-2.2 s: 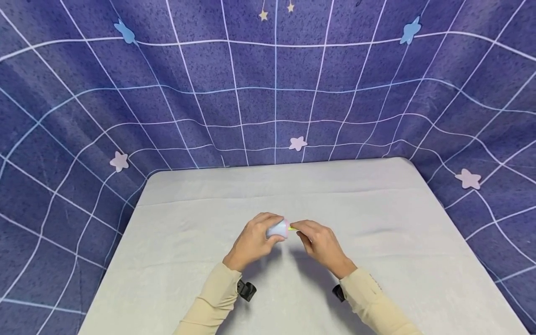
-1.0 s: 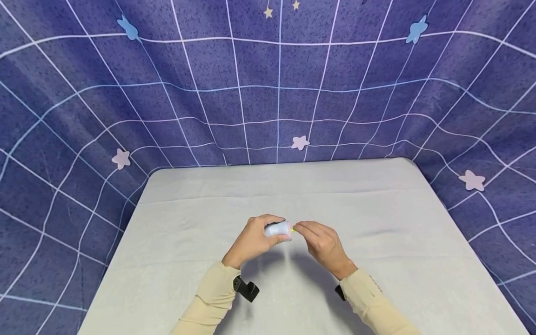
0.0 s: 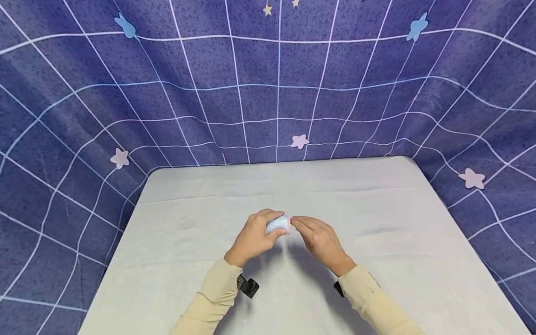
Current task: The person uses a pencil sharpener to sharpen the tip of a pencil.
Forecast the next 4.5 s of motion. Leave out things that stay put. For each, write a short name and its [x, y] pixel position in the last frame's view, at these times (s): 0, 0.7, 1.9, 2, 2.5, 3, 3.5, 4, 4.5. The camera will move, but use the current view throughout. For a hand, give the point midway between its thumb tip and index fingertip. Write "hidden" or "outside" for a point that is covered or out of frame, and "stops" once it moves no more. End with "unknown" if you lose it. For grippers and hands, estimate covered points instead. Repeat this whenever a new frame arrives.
light blue and pink pencil sharpener: [279, 224] [277, 236] [279, 230] [278, 229] [275, 229] [276, 233] [285, 238] [287, 237] [281, 232]
yellow-green pencil: [294, 225] hidden [298, 230] [298, 230] [294, 230] [292, 230] [302, 237] [303, 235] [298, 232]
left hand: [280, 223] [278, 229] [282, 229] [281, 228] [278, 226] [278, 227] [288, 237] [290, 238] [284, 229]
right hand: [288, 224] [288, 226] [291, 232] [291, 231] [290, 228] [292, 227] [293, 239] [293, 237] [292, 232]

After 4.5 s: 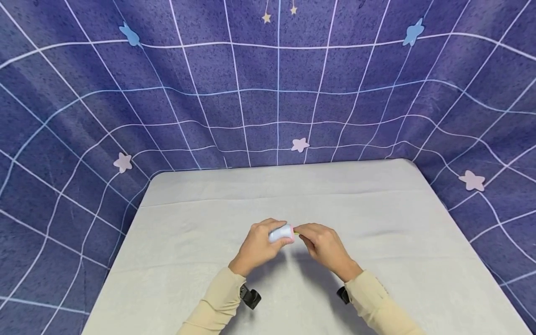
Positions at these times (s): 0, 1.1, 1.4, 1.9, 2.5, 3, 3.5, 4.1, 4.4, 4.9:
light blue and pink pencil sharpener: [281, 234] [280, 238] [280, 235] [287, 242] [284, 227] [286, 226] [292, 228] [284, 225] [282, 225] [289, 230]
yellow-green pencil: [298, 234] hidden hidden [301, 240] hidden hidden [302, 229] [295, 223] [297, 225] [300, 229]
right hand: [292, 233] [292, 232] [293, 233] [290, 245] [293, 223] [294, 222] [295, 231] [295, 221] [293, 221] [293, 231]

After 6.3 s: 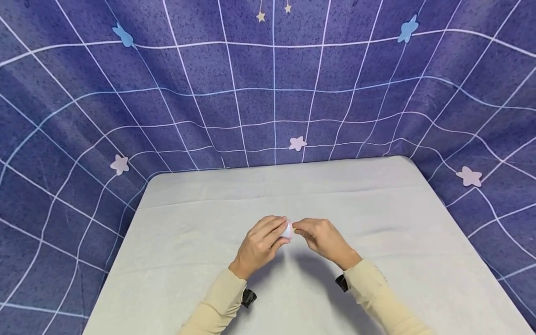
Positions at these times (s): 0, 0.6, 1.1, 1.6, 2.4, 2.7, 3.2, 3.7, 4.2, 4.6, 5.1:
light blue and pink pencil sharpener: [286, 230] [283, 233] [281, 231] [280, 228] [286, 231] [286, 232] [279, 226] [272, 229] [279, 228] [286, 230] [279, 224]
yellow-green pencil: [297, 231] [298, 230] [296, 229] [297, 229] [298, 230] [297, 231] [292, 225] [286, 228] [291, 226] [296, 228] [293, 224]
left hand: [284, 231] [283, 231] [281, 229] [280, 225] [283, 232] [283, 233] [279, 224] [275, 226] [280, 226] [283, 229] [277, 223]

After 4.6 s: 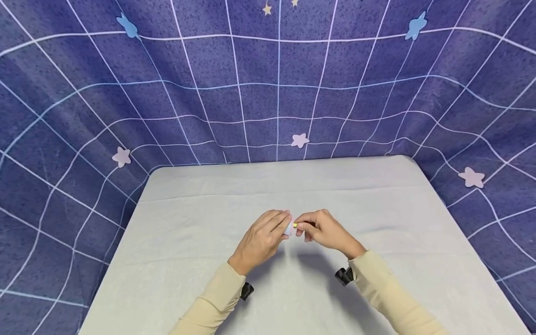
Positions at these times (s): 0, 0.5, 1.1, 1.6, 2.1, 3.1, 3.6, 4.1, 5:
left hand: [285, 226] [279, 219] [279, 218] [279, 218] [282, 223] [280, 216] [284, 230] [286, 231] [282, 221]
right hand: [289, 227] [290, 220] [291, 218] [287, 215] [286, 225] [290, 216] [288, 233] [290, 236] [289, 220]

